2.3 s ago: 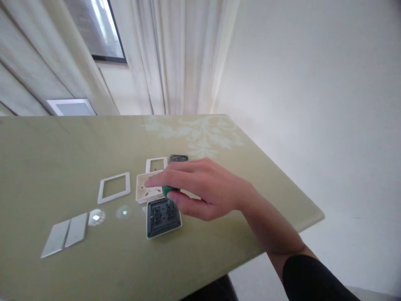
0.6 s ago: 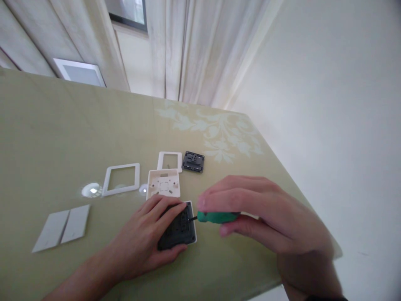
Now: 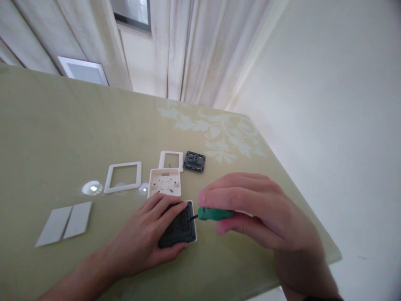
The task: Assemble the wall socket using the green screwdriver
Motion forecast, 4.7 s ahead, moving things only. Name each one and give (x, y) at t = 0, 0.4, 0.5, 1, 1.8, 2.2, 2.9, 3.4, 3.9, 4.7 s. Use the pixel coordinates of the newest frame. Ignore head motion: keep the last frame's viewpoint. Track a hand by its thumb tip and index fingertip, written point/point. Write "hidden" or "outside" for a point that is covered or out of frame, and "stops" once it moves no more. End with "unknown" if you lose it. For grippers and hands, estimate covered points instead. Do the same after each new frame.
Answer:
green screwdriver: (210, 214) (212, 209) (212, 212) (237, 229) (215, 187) stops
dark switch mechanism in white box: (179, 223) (179, 224) (179, 225) (179, 234) (180, 255) stops
white rocker plate: (78, 219) (78, 219) (78, 219) (78, 219) (113, 233) (161, 255) (158, 235) (173, 240) (172, 239) (168, 253)
left hand: (180, 238)/(189, 206) (180, 238)/(189, 205) (181, 237)/(189, 205) (182, 242)/(188, 211) (109, 240)/(107, 229) (159, 260)/(157, 232) (144, 241)/(159, 219) (144, 238)/(171, 228) (168, 242)/(168, 228) (160, 254)/(172, 234)
right hand: (214, 232)/(200, 205) (219, 216)/(201, 181) (219, 221)/(196, 193) (227, 218)/(245, 205) (232, 181)/(228, 184) stops

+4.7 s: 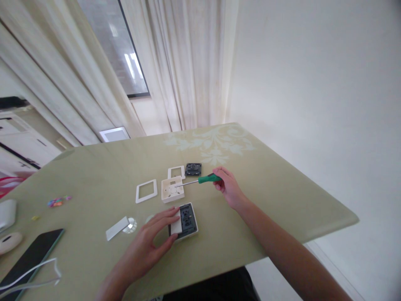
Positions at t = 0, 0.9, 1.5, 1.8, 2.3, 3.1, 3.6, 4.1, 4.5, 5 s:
green screwdriver: (203, 180) (202, 182) (204, 180) (204, 181) (207, 179) (207, 179) (206, 181) (208, 179) (209, 177) (211, 176)
white rocker plate: (117, 228) (117, 228) (125, 225) (146, 228) (184, 221) (187, 218) (188, 219) (194, 218) stops
thin white switch frame: (147, 191) (147, 191) (147, 191) (147, 191) (147, 191) (147, 191) (147, 191) (147, 191) (148, 196) (187, 218)
left hand: (175, 232)/(181, 218) (176, 228)/(186, 219) (122, 236)/(128, 225) (145, 234)/(149, 216) (176, 222)/(191, 212) (186, 226)/(190, 220) (188, 222)/(192, 221) (184, 211)/(191, 208) (150, 199)/(143, 188) (184, 227)/(179, 202)
right hand: (212, 170)/(215, 175) (210, 171)/(214, 176) (213, 169)/(217, 175) (212, 170)/(216, 176) (216, 168)/(220, 175) (216, 168)/(220, 175) (214, 169)/(218, 176) (216, 167)/(221, 175) (218, 167)/(222, 174) (220, 166)/(223, 173)

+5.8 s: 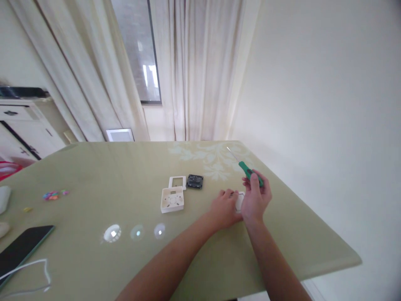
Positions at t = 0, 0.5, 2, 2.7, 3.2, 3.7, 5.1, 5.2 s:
green screwdriver: (245, 169) (227, 186) (202, 194) (199, 195) (199, 195) (205, 191) (199, 200) (199, 200)
dark switch mechanism in white box: (239, 203) (247, 208) stops
white rocker plate: (241, 201) (250, 202) stops
thin white switch frame: (240, 201) (248, 204) stops
white mounting box: (172, 200) (175, 199) (185, 230) (185, 230) (185, 230) (183, 218) (184, 213) (184, 213)
dark socket module with white face: (195, 181) (195, 181) (189, 202) (184, 208) (182, 203) (190, 198) (184, 210) (184, 210)
left hand: (242, 216)/(240, 197) (180, 208)/(184, 189) (179, 216)/(174, 192) (180, 228)/(176, 196) (177, 221)/(171, 191) (176, 237)/(178, 196) (176, 226)/(181, 199) (176, 226)/(181, 199)
right hand: (251, 173)/(253, 174) (223, 190)/(220, 180) (192, 190)/(190, 195) (190, 196)/(185, 192) (187, 212)/(186, 188) (194, 191)/(195, 187) (186, 204)/(187, 198) (186, 203)/(187, 199)

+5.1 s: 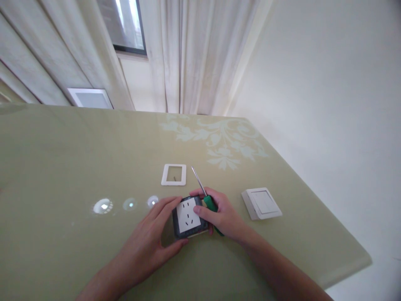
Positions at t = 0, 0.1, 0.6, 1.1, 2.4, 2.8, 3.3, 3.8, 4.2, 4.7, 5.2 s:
dark socket module with white face: (189, 216) (190, 216) (190, 217) (191, 219) (188, 218) (188, 220) (188, 221) (187, 221) (187, 221) (187, 224) (187, 224)
left hand: (179, 233)/(184, 201) (179, 233)/(185, 200) (179, 233)/(184, 200) (181, 235)/(187, 203) (182, 234)/(183, 202) (183, 233)/(185, 204) (182, 236)/(184, 203) (181, 235)/(183, 203) (182, 233)/(184, 200) (164, 201)/(168, 182) (165, 191)/(172, 186)
right hand: (193, 209)/(191, 197) (193, 207)/(191, 198) (196, 201)/(196, 195) (198, 197)/(199, 199) (196, 224)/(193, 200) (194, 210)/(193, 201) (193, 212)/(193, 202) (192, 213)/(198, 201) (192, 213)/(195, 202) (193, 211)/(196, 204) (192, 206)/(195, 202)

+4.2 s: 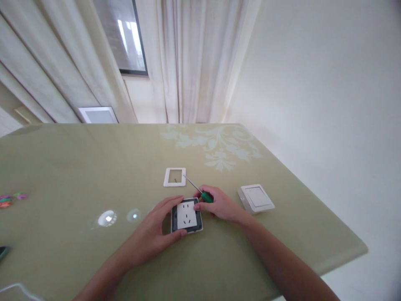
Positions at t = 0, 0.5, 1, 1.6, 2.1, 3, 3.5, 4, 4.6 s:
left hand: (183, 227)/(184, 198) (166, 200)/(170, 183) (167, 192)/(173, 188) (168, 182)/(173, 185) (170, 211)/(175, 212) (167, 217)/(179, 218) (167, 221)/(181, 221) (174, 220)/(179, 222) (177, 220)/(180, 223)
right hand: (191, 208)/(194, 201) (193, 207)/(195, 202) (192, 203)/(194, 200) (191, 201)/(194, 201) stops

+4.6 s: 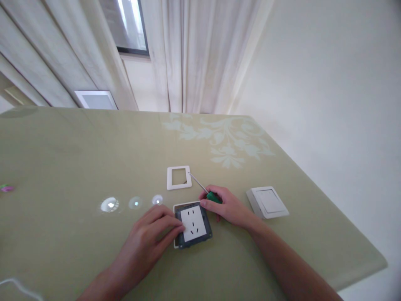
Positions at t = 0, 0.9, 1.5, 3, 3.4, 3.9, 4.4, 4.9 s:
green screwdriver: (213, 197) (204, 170) (198, 180) (196, 182) (197, 181) (198, 182) (204, 167) (202, 170)
white mounting box: (191, 225) (192, 222) (191, 223) (194, 236) (195, 235) stops
dark socket module with white face: (193, 224) (194, 219) (193, 221) (198, 238) (195, 235) stops
left hand: (180, 224)/(183, 227) (183, 239)/(187, 208) (183, 234)/(185, 206) (189, 264)/(189, 223) (185, 254)/(188, 219) (181, 255)/(189, 219) (183, 253)/(190, 219) (184, 256)/(193, 220)
right hand: (199, 202)/(200, 202) (205, 175)/(197, 161) (203, 185)/(185, 172) (202, 188)/(183, 178) (203, 187)/(185, 176) (205, 189)/(190, 175) (207, 177)/(211, 157) (207, 178)/(209, 160)

